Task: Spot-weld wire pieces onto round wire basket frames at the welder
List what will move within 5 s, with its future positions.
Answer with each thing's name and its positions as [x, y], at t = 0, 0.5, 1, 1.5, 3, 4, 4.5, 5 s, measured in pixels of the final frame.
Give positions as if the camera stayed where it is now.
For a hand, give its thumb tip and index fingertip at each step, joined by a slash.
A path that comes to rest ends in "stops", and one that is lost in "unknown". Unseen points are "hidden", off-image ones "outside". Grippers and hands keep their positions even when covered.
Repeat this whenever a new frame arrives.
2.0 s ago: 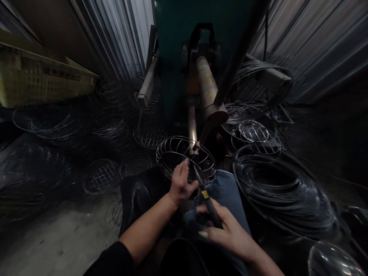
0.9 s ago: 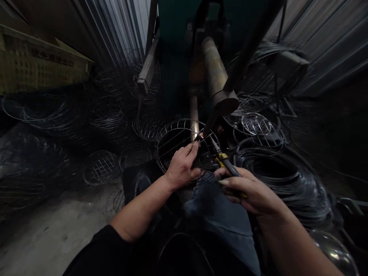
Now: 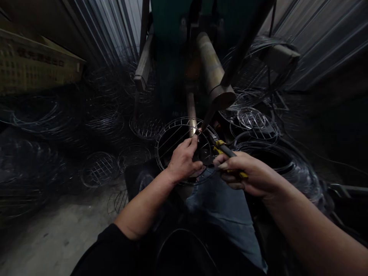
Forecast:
yellow and black pliers: [223, 148] [224, 147] [224, 148] [228, 149] [231, 148] [229, 147] [229, 156] [223, 188]
left hand: [199, 161]/[198, 135] [200, 162]/[200, 135] [201, 162]/[201, 136] [206, 162]/[199, 137] [207, 163]/[200, 136] [204, 162]/[201, 137] [203, 170]/[201, 142] [189, 175]/[190, 155]
right hand: [221, 167]/[218, 163] [221, 167]/[217, 163] [222, 166]/[216, 163] [225, 164]/[219, 161] [234, 164]/[222, 162] [230, 159]/[217, 159] [232, 178]/[219, 173] [222, 218]/[213, 206]

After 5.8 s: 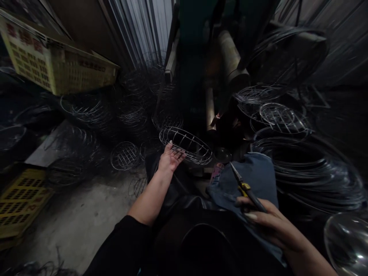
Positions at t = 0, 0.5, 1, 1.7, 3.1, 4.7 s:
round wire basket frame: [186, 146] [191, 149] [191, 150] [187, 149] [204, 149] [211, 132]
yellow and black pliers: [246, 189] [237, 198] [235, 198] [223, 193] hidden hidden
left hand: [171, 142]/[176, 146] [174, 147]/[184, 152] [173, 149]/[185, 153] [169, 151]/[184, 153] [191, 145]/[196, 148] [192, 130]/[204, 135]
right hand: [246, 211]/[236, 202] [236, 221]/[229, 212] [233, 220]/[227, 212] [218, 220]/[212, 202] [272, 197]/[272, 203] [227, 128]/[226, 129]

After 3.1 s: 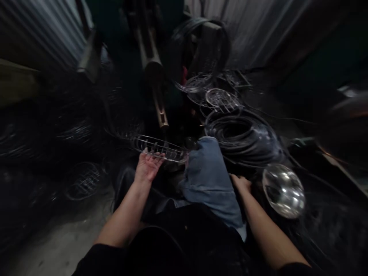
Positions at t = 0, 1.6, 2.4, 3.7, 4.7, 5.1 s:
round wire basket frame: [160, 150] [161, 131] [163, 128] stops
left hand: [146, 150]/[152, 152] [145, 133]/[158, 135] [148, 129]/[163, 133] [164, 135]/[161, 129] [161, 134]/[156, 129] [163, 134]/[160, 131]
right hand: [228, 172]/[231, 176] [169, 125]/[171, 125] [167, 117]/[169, 114] [172, 118]/[175, 115] [172, 119]/[174, 117] [173, 115]/[176, 114]

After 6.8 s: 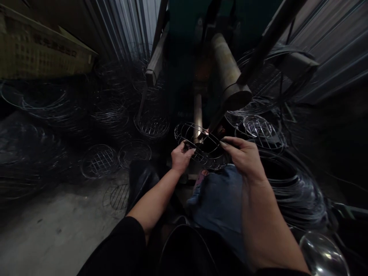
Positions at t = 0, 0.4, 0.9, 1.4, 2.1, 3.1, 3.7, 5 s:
round wire basket frame: [202, 146] [204, 147] [203, 145] [204, 148] [197, 150] [191, 153] [195, 151] [203, 148]
left hand: [195, 149]/[191, 144] [209, 156]/[194, 137] [208, 151]/[202, 140] [206, 153]/[193, 137] [195, 157]/[188, 143] [194, 157]/[188, 140] [192, 154]/[185, 141] [199, 150]/[196, 142]
right hand: [219, 143]/[220, 140] [219, 144]/[219, 144] [219, 143]/[218, 143] [219, 141]/[219, 141] [221, 143]/[223, 145] [220, 147]/[222, 147] [222, 150]/[221, 146] [216, 145]/[215, 143]

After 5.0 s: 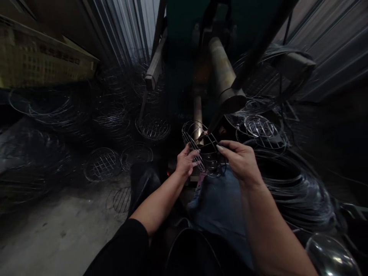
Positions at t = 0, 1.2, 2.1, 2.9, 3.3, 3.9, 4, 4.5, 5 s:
left hand: [200, 151]/[196, 144] [200, 149]/[197, 150] [198, 162]/[198, 151] [197, 151]/[195, 142] [199, 151]/[196, 142] [201, 153]/[198, 145] [200, 152]/[196, 145] [197, 147]/[193, 143] [195, 146]/[192, 143]
right hand: [216, 146]/[215, 143] [224, 153]/[225, 149] [229, 171]/[227, 166] unknown

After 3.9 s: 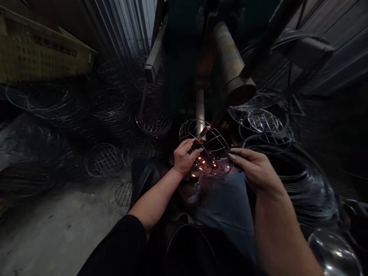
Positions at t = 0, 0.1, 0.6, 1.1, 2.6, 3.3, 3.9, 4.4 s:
left hand: [202, 149]/[199, 141] [201, 148]/[198, 141] [199, 142]/[195, 139] [197, 142]/[193, 138] [192, 142]/[189, 143] [189, 143]/[189, 145] stops
right hand: [227, 152]/[226, 149] [228, 150]/[226, 148] [221, 136]/[220, 136] [221, 137]/[222, 135] [228, 141]/[228, 137] [222, 136]/[223, 132] [220, 137]/[221, 135] [223, 141]/[225, 136]

